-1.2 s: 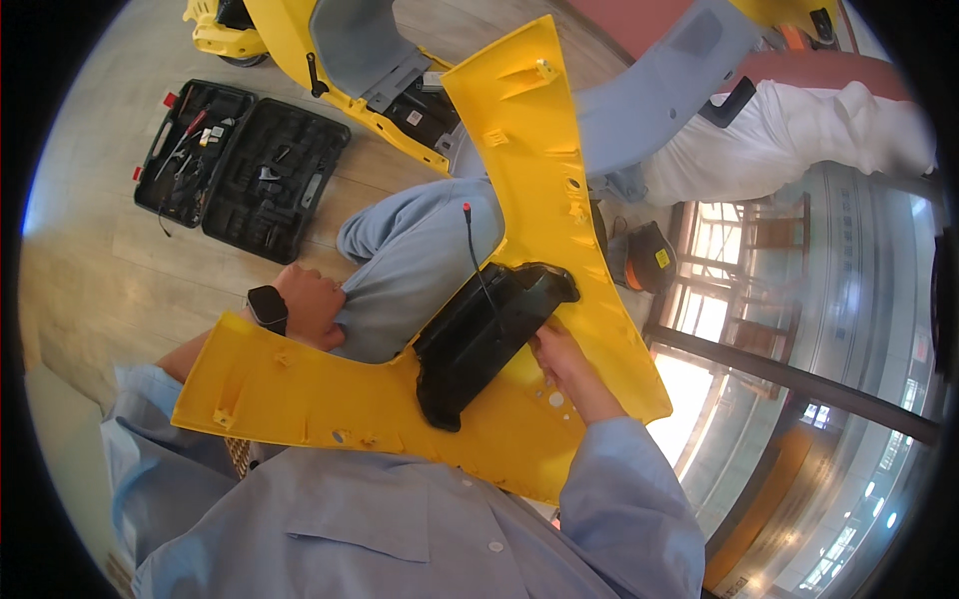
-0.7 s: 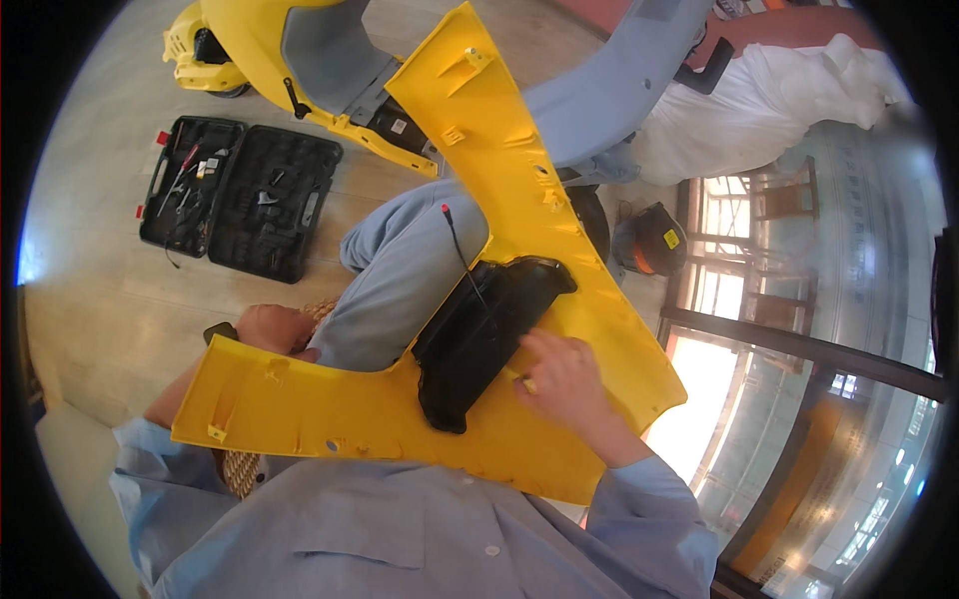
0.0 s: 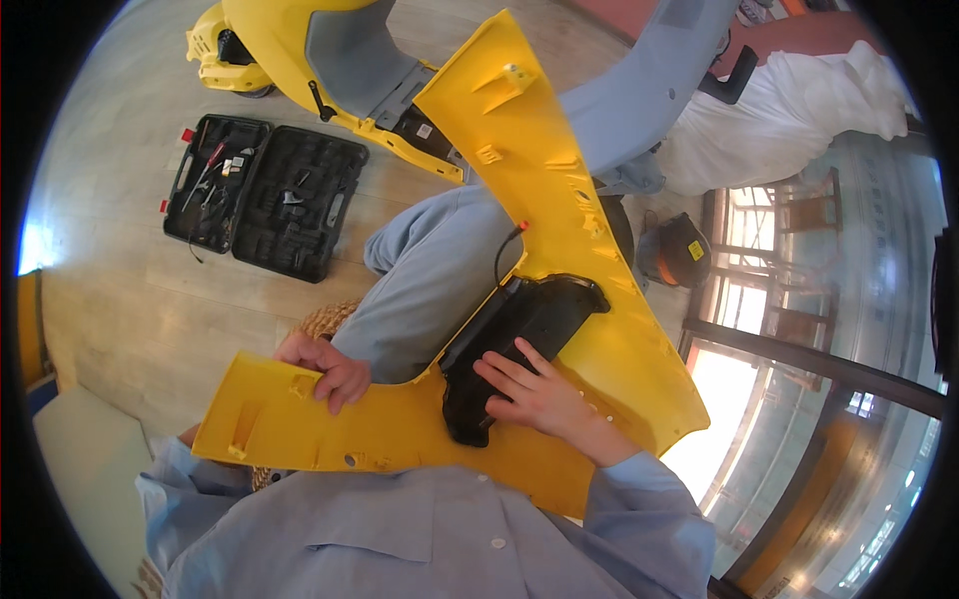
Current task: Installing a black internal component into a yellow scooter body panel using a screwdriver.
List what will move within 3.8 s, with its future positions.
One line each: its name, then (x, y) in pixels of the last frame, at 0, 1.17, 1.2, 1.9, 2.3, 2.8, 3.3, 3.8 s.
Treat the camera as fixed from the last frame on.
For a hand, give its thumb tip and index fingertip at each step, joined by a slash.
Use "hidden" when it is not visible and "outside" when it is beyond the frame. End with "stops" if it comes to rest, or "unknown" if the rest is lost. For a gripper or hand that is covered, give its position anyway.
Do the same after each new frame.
yellow scooter body panel: (562, 427) (520, 404) (518, 404) (524, 406) (527, 405) (525, 399) (537, 394) (532, 393)
black plastic component with cable: (517, 344) (487, 337) (487, 336) (484, 333) (484, 334) (474, 331) (482, 334) (474, 335)
left hand: (295, 378)/(321, 390) (279, 322)/(304, 343) (278, 322)/(305, 336) (276, 331)/(311, 322) (286, 327)/(320, 328) (279, 336)/(308, 328) (280, 331)/(301, 344) (278, 318)/(291, 362)
right hand: (497, 407)/(501, 406) (534, 345)/(539, 346) (535, 343)/(540, 344) (538, 343)/(538, 345) (534, 341)/(533, 346) (525, 333)/(523, 336) (531, 324)/(533, 337) (534, 327)/(521, 332)

